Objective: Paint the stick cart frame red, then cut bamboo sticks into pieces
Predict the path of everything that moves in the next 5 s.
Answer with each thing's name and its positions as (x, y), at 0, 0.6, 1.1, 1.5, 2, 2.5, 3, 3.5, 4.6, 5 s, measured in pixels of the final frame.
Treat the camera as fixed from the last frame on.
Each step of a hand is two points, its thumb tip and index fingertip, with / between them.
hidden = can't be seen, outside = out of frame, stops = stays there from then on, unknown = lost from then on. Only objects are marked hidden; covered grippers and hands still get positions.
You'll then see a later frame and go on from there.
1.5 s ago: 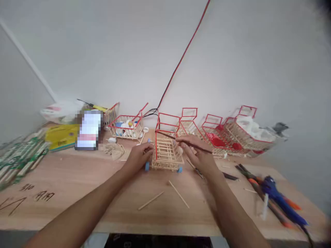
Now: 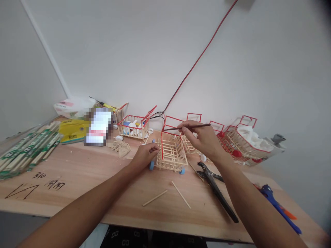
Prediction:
thin dark paintbrush: (187, 127) (194, 127) (192, 132) (191, 133) (188, 132) (195, 140) (206, 154) (208, 157) (216, 158) (219, 160)
right hand: (185, 129)/(179, 130) (191, 129)/(185, 128) (191, 133)/(185, 132) (188, 134)/(183, 134) (185, 135)/(179, 136) (191, 141)/(184, 143) (203, 155)/(195, 157) (203, 158)/(197, 159) (214, 156)/(207, 161) (216, 157)/(210, 162)

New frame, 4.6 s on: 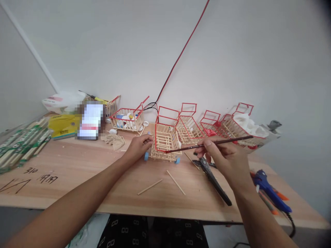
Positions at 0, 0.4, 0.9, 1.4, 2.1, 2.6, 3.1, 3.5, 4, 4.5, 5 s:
thin dark paintbrush: (208, 145) (211, 146) (229, 149) (256, 133) (234, 131) (237, 131) (252, 137) (241, 157) (218, 159) (235, 161) (233, 158)
right hand: (206, 142)/(199, 148) (208, 144)/(202, 149) (225, 146)/(217, 149) (252, 130)/(246, 132) (233, 129)/(231, 133) (236, 131)/(233, 133) (248, 137)/(241, 134) (235, 157)/(226, 154) (214, 160)/(208, 160) (228, 162)/(221, 161) (226, 158)/(219, 158)

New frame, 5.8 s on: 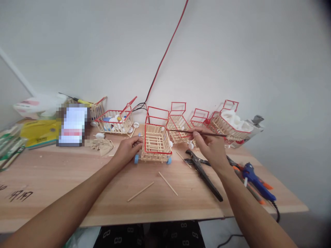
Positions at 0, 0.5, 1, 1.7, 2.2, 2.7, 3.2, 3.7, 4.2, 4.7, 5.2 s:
thin dark paintbrush: (196, 132) (202, 137) (200, 138) (199, 138) (201, 138) (208, 143) (213, 147) (204, 132) (205, 141) (214, 146) (208, 138)
right hand: (195, 133)/(189, 131) (200, 138)/(193, 137) (195, 140)/(189, 139) (195, 139)/(189, 138) (197, 139)/(191, 137) (201, 143)/(194, 143) (205, 148)/(199, 148) (201, 131)/(196, 137) (200, 142)/(193, 143) (207, 147)/(200, 148) (209, 133)/(205, 139)

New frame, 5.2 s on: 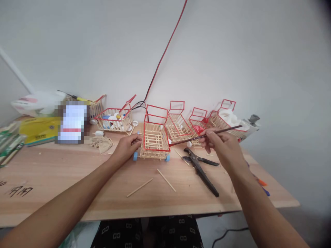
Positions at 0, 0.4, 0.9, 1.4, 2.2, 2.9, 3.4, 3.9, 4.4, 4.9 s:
thin dark paintbrush: (205, 136) (202, 137) (198, 133) (199, 138) (198, 135) (196, 125) (198, 123) (188, 133) (180, 139) (201, 125)
right hand: (206, 131)/(203, 137) (205, 131)/(202, 138) (203, 126)/(197, 132) (205, 131)/(199, 137) (204, 130)/(197, 135) (198, 123)/(191, 124) (200, 122)/(193, 123) (197, 128)/(189, 131) (185, 136)/(176, 139) (205, 124)/(197, 125)

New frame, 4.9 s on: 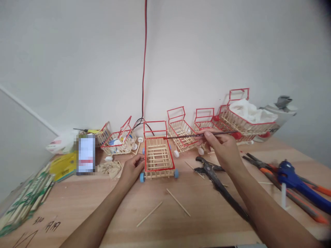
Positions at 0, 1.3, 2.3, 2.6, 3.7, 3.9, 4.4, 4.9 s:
thin dark paintbrush: (201, 135) (198, 138) (201, 132) (202, 132) (194, 138) (186, 140) (169, 136) (169, 134)
right hand: (204, 133)/(197, 135) (200, 138)/(193, 137) (206, 132)/(198, 131) (206, 132)/(198, 131) (197, 139)/(190, 136) (191, 141)/(182, 138) (169, 136)/(164, 137) (170, 135)/(164, 135)

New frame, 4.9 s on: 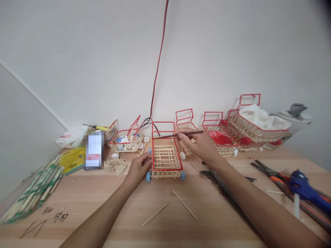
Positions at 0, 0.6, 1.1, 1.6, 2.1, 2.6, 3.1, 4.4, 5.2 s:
thin dark paintbrush: (179, 135) (181, 133) (184, 130) (184, 129) (184, 129) (201, 120) (212, 114) (207, 115) (178, 128)
right hand: (180, 135)/(174, 135) (181, 134)/(174, 135) (186, 129)/(179, 130) (184, 129)/(178, 128) (184, 129)/(178, 128) (200, 118)/(195, 123) (211, 110)/(205, 116) (207, 111)/(201, 115) (182, 131)/(176, 128)

